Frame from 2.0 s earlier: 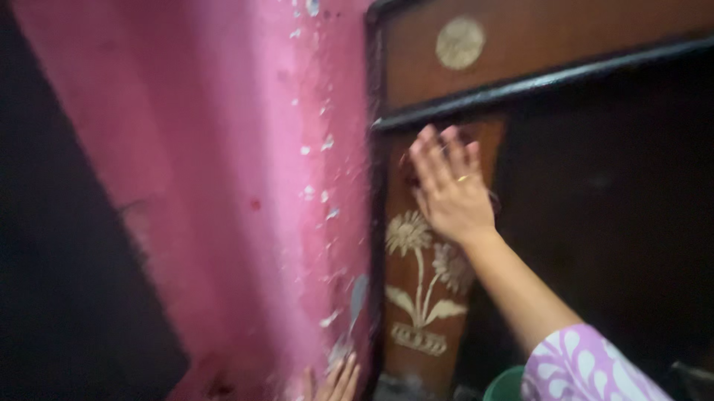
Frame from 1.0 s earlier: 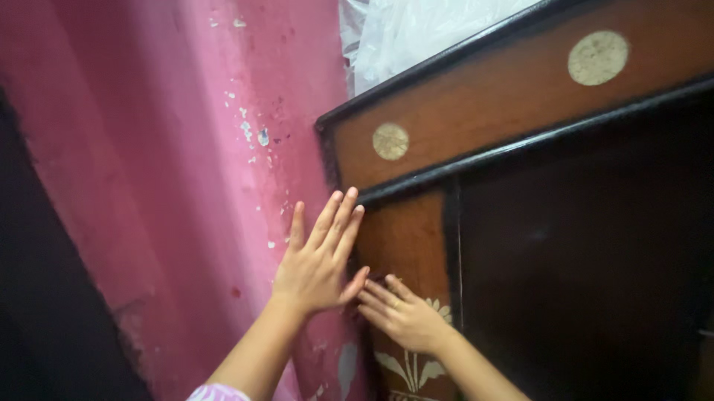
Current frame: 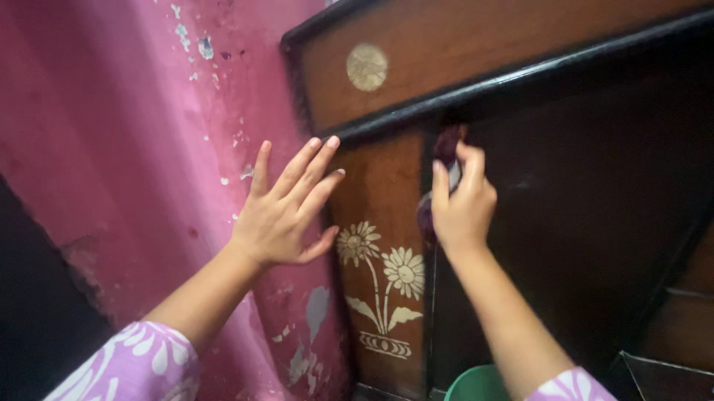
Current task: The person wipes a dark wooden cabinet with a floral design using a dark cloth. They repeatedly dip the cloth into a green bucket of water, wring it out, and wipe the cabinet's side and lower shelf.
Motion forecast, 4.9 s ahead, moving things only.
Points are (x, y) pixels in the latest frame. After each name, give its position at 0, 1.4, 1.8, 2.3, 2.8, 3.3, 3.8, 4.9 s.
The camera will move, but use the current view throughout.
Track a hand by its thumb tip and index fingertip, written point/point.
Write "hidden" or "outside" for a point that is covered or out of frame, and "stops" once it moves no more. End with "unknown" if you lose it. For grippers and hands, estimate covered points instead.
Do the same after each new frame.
dark maroon cloth: (442, 173) (434, 244) (443, 276) (435, 339) (437, 207) (431, 342) (485, 381) outside
left hand: (334, 230)/(336, 173) (324, 232)/(326, 186) (329, 231)/(331, 183) (328, 234)/(333, 188) (324, 238)/(331, 196) (327, 239)/(334, 196) (364, 314)/(383, 272) outside/(465, 386)
right hand: (438, 166)/(457, 151) (442, 235)/(447, 218) (439, 287)/(450, 274) (441, 304)/(451, 292) (441, 178)/(449, 164) (433, 323)/(441, 310) (486, 358)/(487, 329) outside

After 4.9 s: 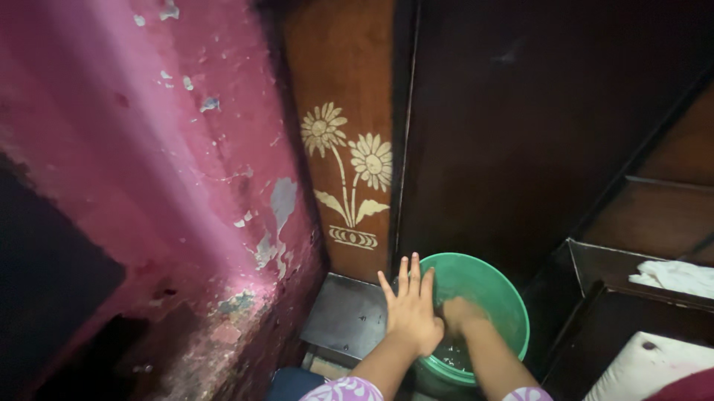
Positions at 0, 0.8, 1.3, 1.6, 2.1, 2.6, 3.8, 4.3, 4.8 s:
dark maroon cloth: (444, 317) (449, 299) (466, 296) (487, 296) (463, 284) (478, 297) hidden hidden (445, 237)
left hand: (436, 320)/(425, 268) (448, 334)/(427, 270) (460, 299)/(446, 243) (490, 319)/(511, 291) (468, 267)/(464, 260) (502, 267)/(505, 270) (466, 255)/(468, 273) (451, 261)/(453, 275) unknown
right hand: (442, 331)/(441, 316) (459, 289)/(456, 278) (491, 312)/(483, 290) (499, 273)/(478, 272) (478, 265)/(469, 265) (475, 289)/(458, 284) (454, 296)/(459, 287) (448, 302)/(451, 295) (450, 241)/(454, 230)

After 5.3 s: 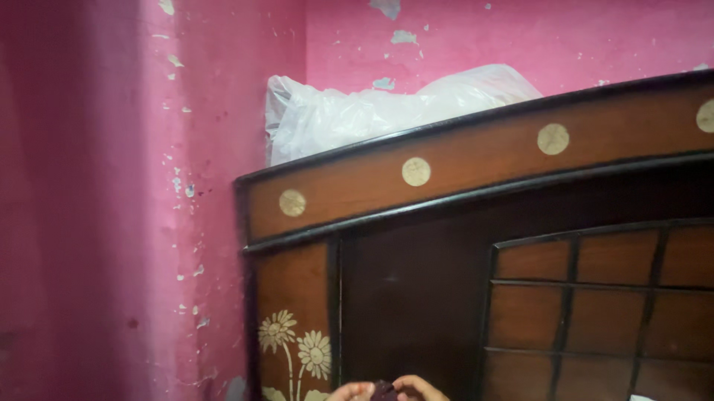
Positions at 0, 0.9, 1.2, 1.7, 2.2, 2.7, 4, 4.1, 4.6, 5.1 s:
dark maroon cloth: (384, 392) (391, 310) (412, 333) (393, 291) (393, 286) (358, 236) (496, 203) (487, 204) (425, 219) (453, 223)
left hand: (371, 375)/(373, 376) (305, 254)/(309, 254) (325, 278)/(326, 278) (386, 287)/(380, 269) (384, 265)/(389, 259) (335, 238)/(330, 195) (328, 247)/(330, 209) (328, 247)/(329, 210) (327, 249)/(328, 211) (335, 253)/(330, 212)
right hand: (391, 383)/(384, 379) (457, 355)/(455, 347) (491, 316)/(476, 311) (467, 267)/(465, 283) (385, 314)/(387, 284) (372, 263)/(360, 252) (508, 211)/(472, 210) (490, 213)/(458, 211) (450, 225)/(427, 218) (445, 255)/(450, 216)

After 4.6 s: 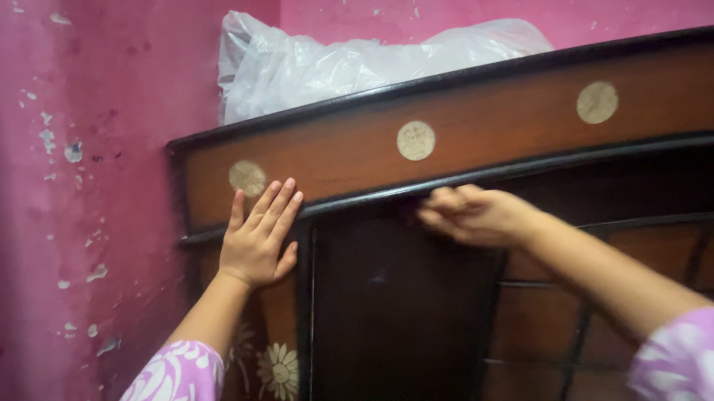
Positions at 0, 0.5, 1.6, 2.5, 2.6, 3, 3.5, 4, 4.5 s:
dark maroon cloth: (424, 209) (460, 217) (425, 240) (330, 374) (331, 354) (345, 237) (337, 342) (485, 216) (476, 340)
left hand: (295, 241)/(298, 194) (306, 247)/(300, 195) (315, 295)/(323, 238) (310, 284)/(314, 236) (310, 284)/(314, 236) (312, 282)/(316, 236) (310, 281)/(314, 234) (302, 281)/(309, 236) (320, 309)/(307, 255)
right hand: (456, 219)/(427, 208) (445, 257)/(457, 208) (426, 271)/(419, 253) (356, 397)/(330, 386) (359, 372)/(333, 363) (354, 250)/(336, 236) (350, 365)/(329, 351) (490, 231)/(482, 213) (452, 365)/(469, 338)

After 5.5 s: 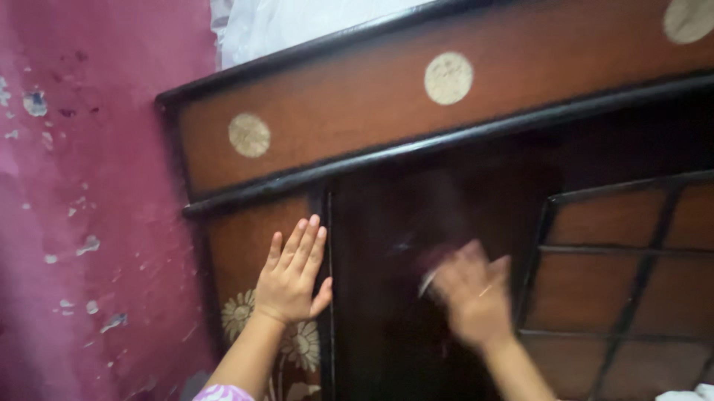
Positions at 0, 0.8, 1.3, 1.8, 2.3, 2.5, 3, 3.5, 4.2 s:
dark maroon cloth: (441, 270) (383, 193) (352, 290) (416, 239) (382, 262) (360, 350) (389, 379) (444, 400) outside
left hand: (331, 277)/(321, 228) (332, 273)/(318, 223) (327, 277)/(313, 225) (329, 277)/(318, 227) (332, 281)/(319, 233) (332, 283)/(318, 233) (340, 329)/(327, 278) outside outside
right hand: (458, 285)/(451, 262) (360, 202)/(379, 171) (375, 321)/(351, 297) (455, 248)/(419, 244) (396, 294)/(377, 275) (376, 371)/(352, 351) outside/(387, 388) outside/(445, 398) outside

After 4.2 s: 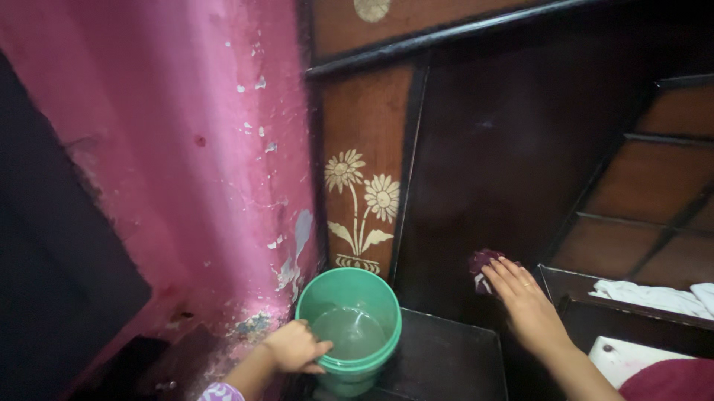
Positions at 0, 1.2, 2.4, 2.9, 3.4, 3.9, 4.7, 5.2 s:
dark maroon cloth: (485, 268) (455, 285) (486, 291) (579, 120) (507, 161) (429, 192) (405, 244) (406, 310)
green plastic bucket: (349, 329) (366, 303) stops
left hand: (320, 375)/(324, 347) (425, 258)/(424, 253) (429, 259)/(433, 241) (298, 231)/(313, 198) (304, 234)/(330, 200) (309, 233)/(328, 199) (305, 230)/(328, 203) (305, 227)/(322, 199)
right hand: (517, 302)/(484, 263) (488, 269)/(472, 264) (487, 277)/(497, 262) (557, 135)/(600, 67) (490, 205)/(503, 170) (441, 218)/(433, 191) (394, 269)/(400, 250) (415, 307)/(417, 288)

